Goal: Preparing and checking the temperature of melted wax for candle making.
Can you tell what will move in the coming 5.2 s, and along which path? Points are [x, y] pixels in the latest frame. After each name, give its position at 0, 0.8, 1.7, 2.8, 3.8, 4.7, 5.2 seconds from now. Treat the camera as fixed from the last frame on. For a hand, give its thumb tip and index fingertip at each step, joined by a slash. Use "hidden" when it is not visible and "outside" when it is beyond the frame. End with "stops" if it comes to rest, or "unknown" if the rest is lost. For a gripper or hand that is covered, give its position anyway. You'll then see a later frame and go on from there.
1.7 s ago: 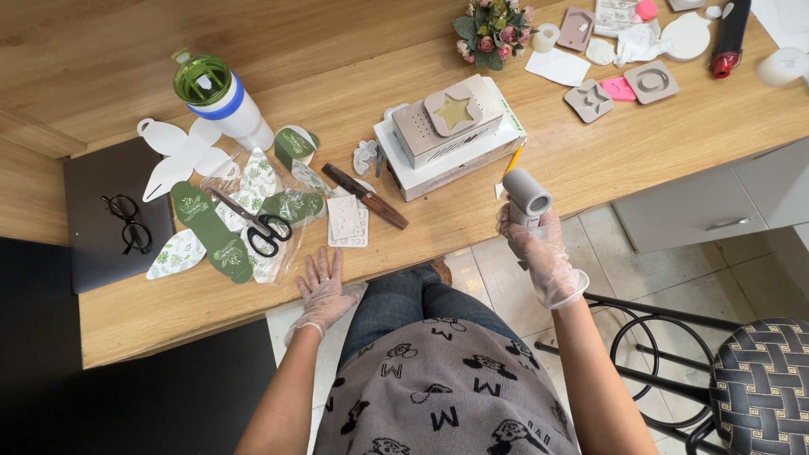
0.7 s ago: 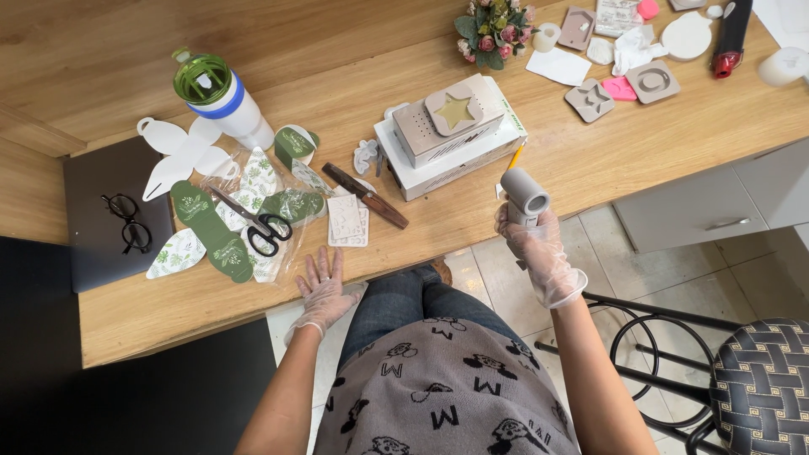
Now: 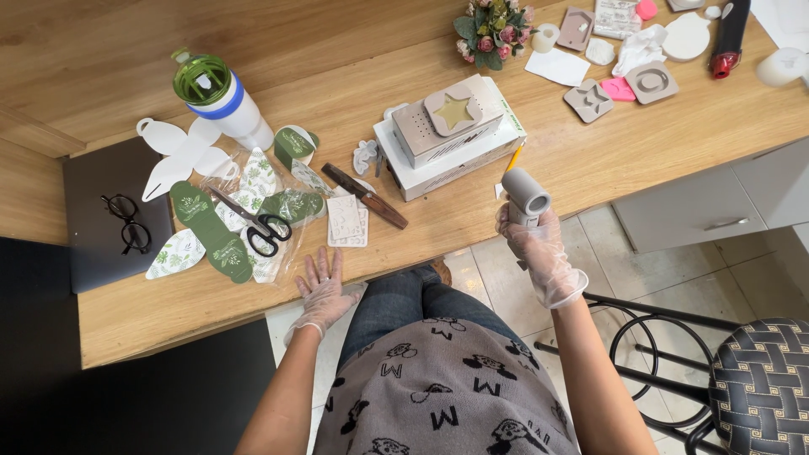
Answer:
small grey handheld fan: [526, 196] [523, 196] [525, 193] [525, 194] [610, 158] [541, 150] [543, 150]
right hand: [501, 232]/[503, 195] [500, 232]/[501, 195] [501, 230]/[502, 191] [498, 230]/[502, 194] [570, 190]/[586, 153] [508, 185]/[516, 149] [509, 187]/[517, 151]

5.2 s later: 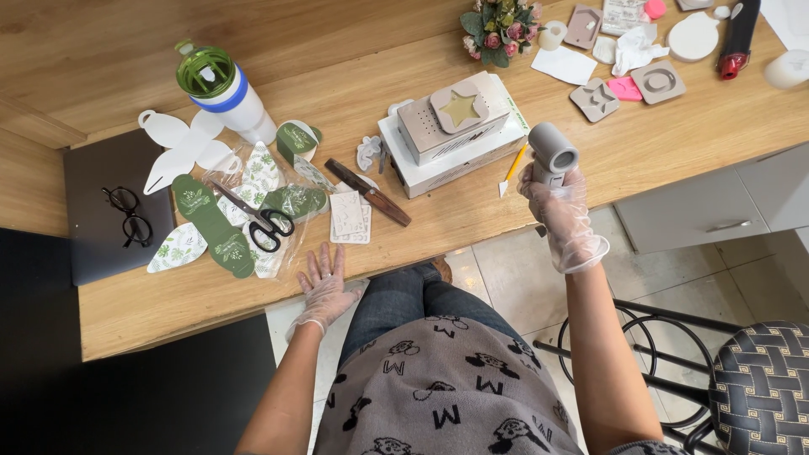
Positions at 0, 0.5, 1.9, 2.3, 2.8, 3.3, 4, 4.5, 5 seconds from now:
small grey handheld fan: [552, 153] [410, 220] [365, 164] [365, 164] [360, 161] [369, 160] [369, 164] [360, 165] [355, 165]
right hand: [516, 189]/[526, 152] [460, 202]/[420, 205] [508, 48]/[465, 62] [501, 54]/[459, 67] [499, 57]/[460, 63] [502, 54]/[459, 58] [499, 58]/[457, 63] stops

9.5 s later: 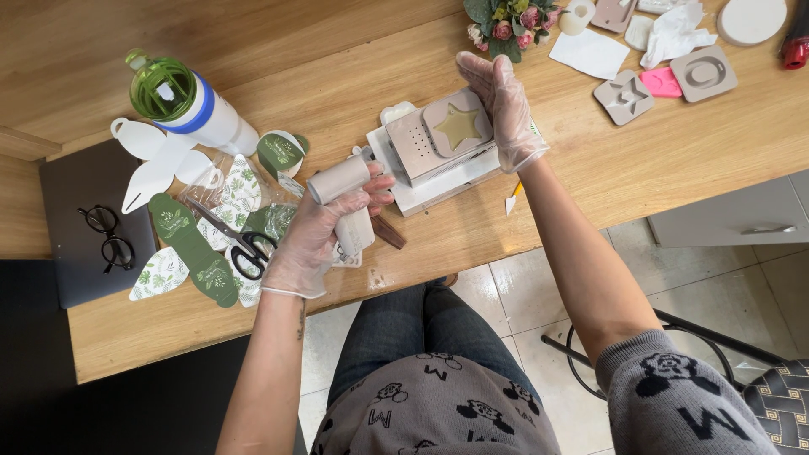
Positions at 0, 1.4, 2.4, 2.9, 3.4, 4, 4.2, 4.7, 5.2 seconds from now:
small grey handheld fan: [341, 187] [342, 186] [344, 186] [344, 187] [344, 188] [381, 211] [414, 229] [436, 211] [433, 208]
left hand: [367, 199]/[376, 167] [368, 201]/[377, 168] [369, 202]/[379, 169] [369, 203]/[380, 169] [370, 203]/[379, 169] [413, 220]/[411, 184] [447, 239]/[437, 206] [462, 219]/[450, 196] [459, 218]/[445, 192]

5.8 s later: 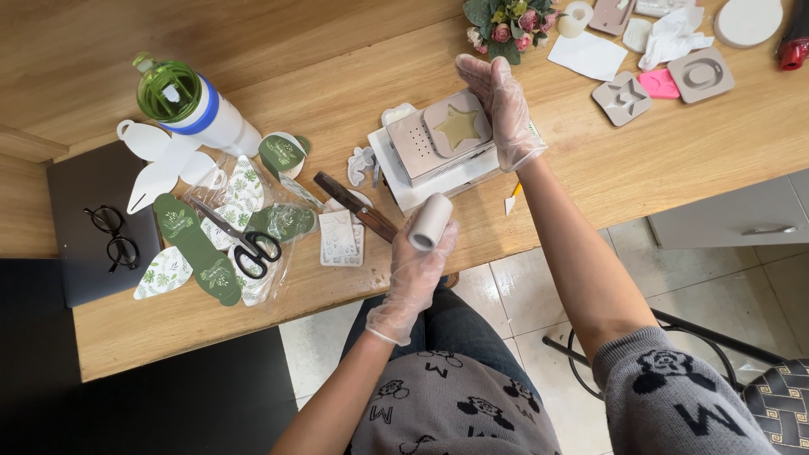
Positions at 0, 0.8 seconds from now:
small grey handheld fan: [430, 224] [389, 246]
left hand: [457, 233]/[440, 202] [417, 255]/[407, 228]
right hand: [502, 58]/[460, 60] [568, 34]/[516, 26]

